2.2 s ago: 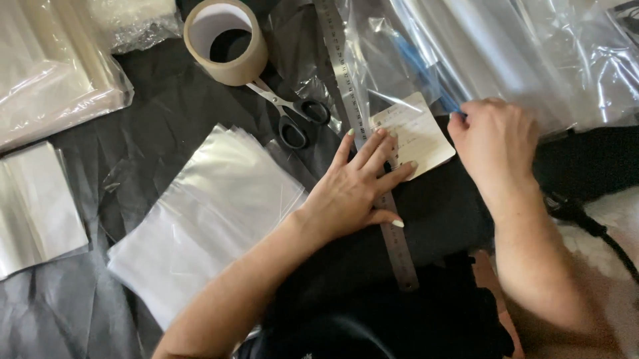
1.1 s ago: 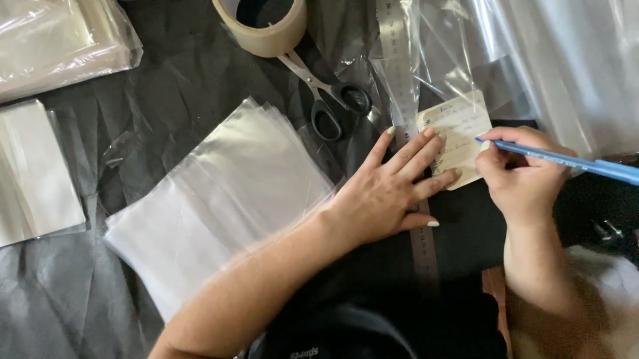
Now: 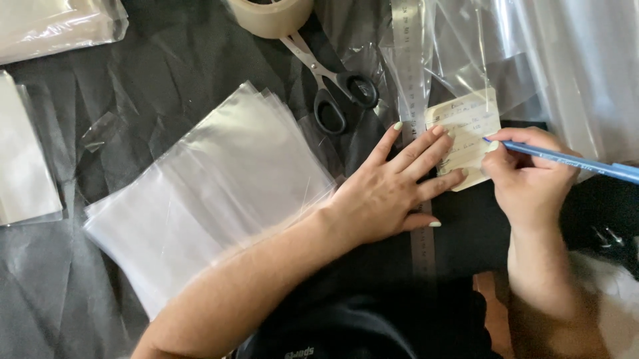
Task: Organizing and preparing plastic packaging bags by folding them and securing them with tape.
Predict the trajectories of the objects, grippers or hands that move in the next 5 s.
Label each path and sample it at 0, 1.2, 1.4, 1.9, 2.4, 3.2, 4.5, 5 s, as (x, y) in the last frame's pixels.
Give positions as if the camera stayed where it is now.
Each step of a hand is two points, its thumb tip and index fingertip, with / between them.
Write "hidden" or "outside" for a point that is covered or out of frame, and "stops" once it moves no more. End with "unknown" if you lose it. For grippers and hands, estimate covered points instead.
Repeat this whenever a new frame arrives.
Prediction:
blue ballpoint pen: (569, 160) (577, 154) (580, 154) (580, 154) (519, 70) (500, 92) stops
stack of clear plastic bags: (210, 199) (210, 199) (210, 199) (210, 199) (210, 199) (236, 202) (246, 226) (250, 227)
left hand: (436, 226)/(463, 173) (436, 226)/(463, 173) (435, 225)/(462, 173) (436, 227)/(462, 173) (453, 234)/(470, 179) (196, 181)/(153, 136) (84, 290)/(128, 266) (177, 282)/(135, 229)
right hand: (501, 149)/(493, 138) (510, 145)/(504, 135) (512, 143)/(508, 133) (511, 144)/(509, 133) (500, 128)/(518, 145) (245, 303)/(236, 248) (331, 221)/(333, 168) (336, 277)/(313, 199)

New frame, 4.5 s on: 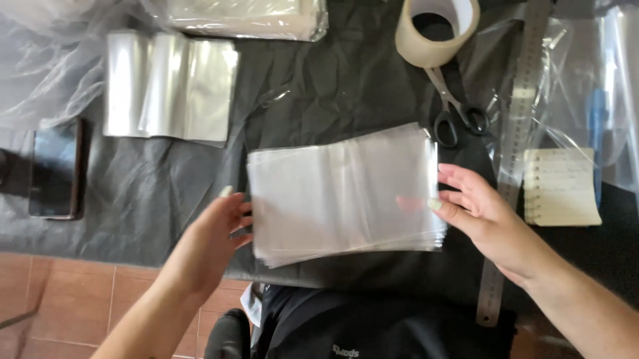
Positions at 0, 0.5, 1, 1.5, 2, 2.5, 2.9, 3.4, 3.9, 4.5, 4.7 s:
stack of clear plastic bags: (344, 197) (352, 196) (351, 199) (349, 195) (344, 195) (341, 190) (357, 188) (366, 192) (376, 194) (377, 205) (389, 204)
left hand: (228, 196)/(249, 197) (308, 207)/(289, 162) (449, 147)/(413, 140) (383, 129)/(349, 129) (323, 158)/(299, 156) (230, 201)/(244, 202) (264, 199)/(270, 196) (296, 206)/(297, 201) (317, 213)/(299, 227) (306, 244)/(308, 211) (291, 263)/(320, 201)
right hand: (435, 201)/(436, 169) (410, 260)/(421, 183) (388, 245)/(393, 225) (354, 265)/(359, 234) (302, 239)/(294, 244) (447, 219)/(439, 185) (448, 198)/(458, 163) (427, 176)/(429, 181) (423, 188)/(415, 178) (431, 200)/(421, 192) (437, 199)/(430, 194)

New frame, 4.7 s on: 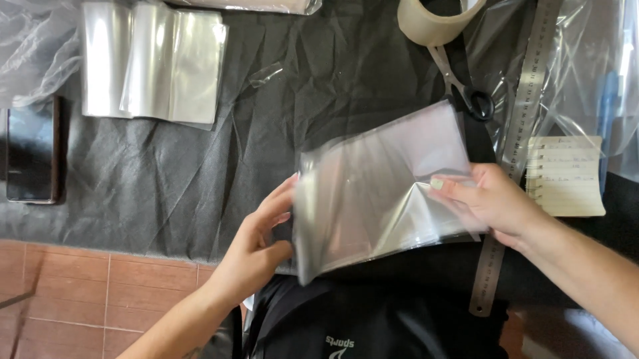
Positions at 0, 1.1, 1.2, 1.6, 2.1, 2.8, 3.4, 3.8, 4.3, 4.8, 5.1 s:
stack of clear plastic bags: (384, 192) (379, 204) (380, 205) (374, 181) (354, 196) (347, 187) (339, 187) (342, 185) stops
left hand: (281, 253)/(313, 189) (317, 216)/(324, 208) (313, 216)/(298, 238) (270, 200)/(286, 188) (249, 209)/(278, 188) (276, 183)/(231, 134) (367, 150)/(339, 136) (383, 168)/(361, 137) (403, 167)/(373, 140) (411, 148)/(377, 139) (394, 132)/(379, 138)
right hand: (435, 188)/(428, 182) (431, 202)/(462, 222) (429, 202)/(474, 211) (465, 205)/(452, 190) (439, 211)/(430, 180) (408, 199)/(423, 186) (287, 255)/(286, 238) (292, 240)/(295, 236) (337, 243)/(348, 232) (334, 242)/(341, 233) (334, 239)/(344, 232)

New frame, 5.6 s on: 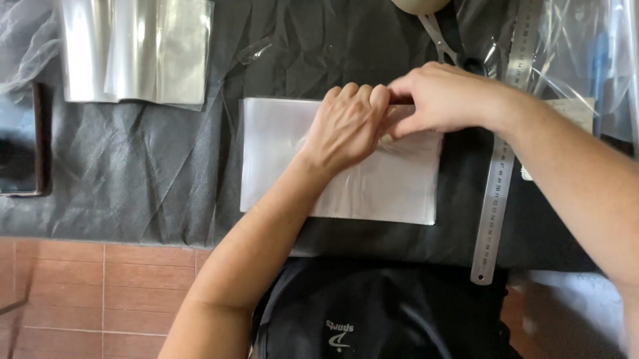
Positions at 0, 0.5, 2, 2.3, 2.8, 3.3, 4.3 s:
stack of clear plastic bags: (339, 160) (343, 160) (330, 160) (314, 138) (314, 137) (312, 137) (308, 137)
left hand: (395, 109)/(374, 110) (394, 106)/(370, 113) (228, 145)/(225, 116) (216, 120)/(202, 82) (379, 193)/(375, 160) (360, 203)/(365, 186) (339, 171)/(353, 166)
right hand: (390, 139)/(401, 125) (418, 146)/(413, 142) (405, 133)/(405, 149) (391, 115)/(390, 121) (387, 116)/(390, 124) (390, 120)/(396, 116) (522, 358)/(517, 342)

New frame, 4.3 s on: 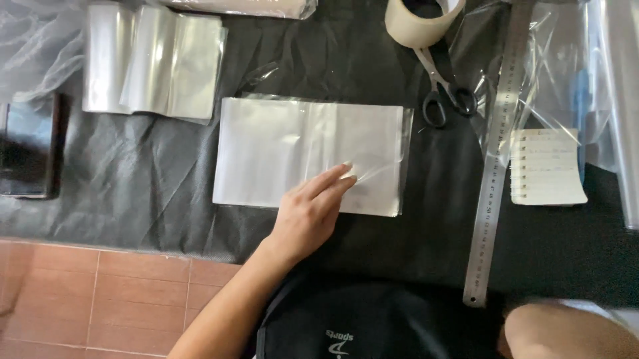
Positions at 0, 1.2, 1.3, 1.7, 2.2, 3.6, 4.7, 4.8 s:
left hand: (339, 189)/(352, 184) (367, 191)/(367, 181) (360, 186)/(367, 178) (356, 181)/(359, 178) (343, 176)/(367, 169) (344, 182)/(360, 176) (358, 181)/(360, 178) (358, 181)/(358, 176)
right hand: outside/(498, 348) (393, 191)/(389, 179) (393, 179)/(384, 170) (394, 180)/(401, 167) (396, 185)/(384, 184) (381, 202)/(369, 190) (377, 166)/(379, 154) (387, 173)/(396, 161)

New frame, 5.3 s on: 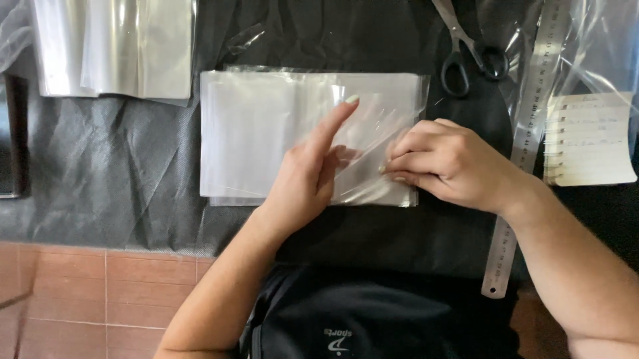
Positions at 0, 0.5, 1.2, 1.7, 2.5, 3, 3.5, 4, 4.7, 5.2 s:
left hand: (332, 155)/(350, 108) (329, 160)/(357, 159) (351, 159)/(352, 153) (319, 165)/(362, 126) (338, 161)/(363, 155) (363, 173)/(359, 170) (334, 148)/(336, 118) (358, 170)/(362, 164) (359, 180)/(377, 166) (349, 147)/(350, 134)
right hand: (395, 181)/(382, 171) (385, 155)/(381, 148) (403, 158)/(413, 147) (405, 191)/(388, 178) (387, 171)/(384, 162) (390, 166)/(390, 130) (402, 175)/(391, 165) (389, 145)/(388, 140) (397, 143)/(392, 144) (399, 200)/(393, 190)

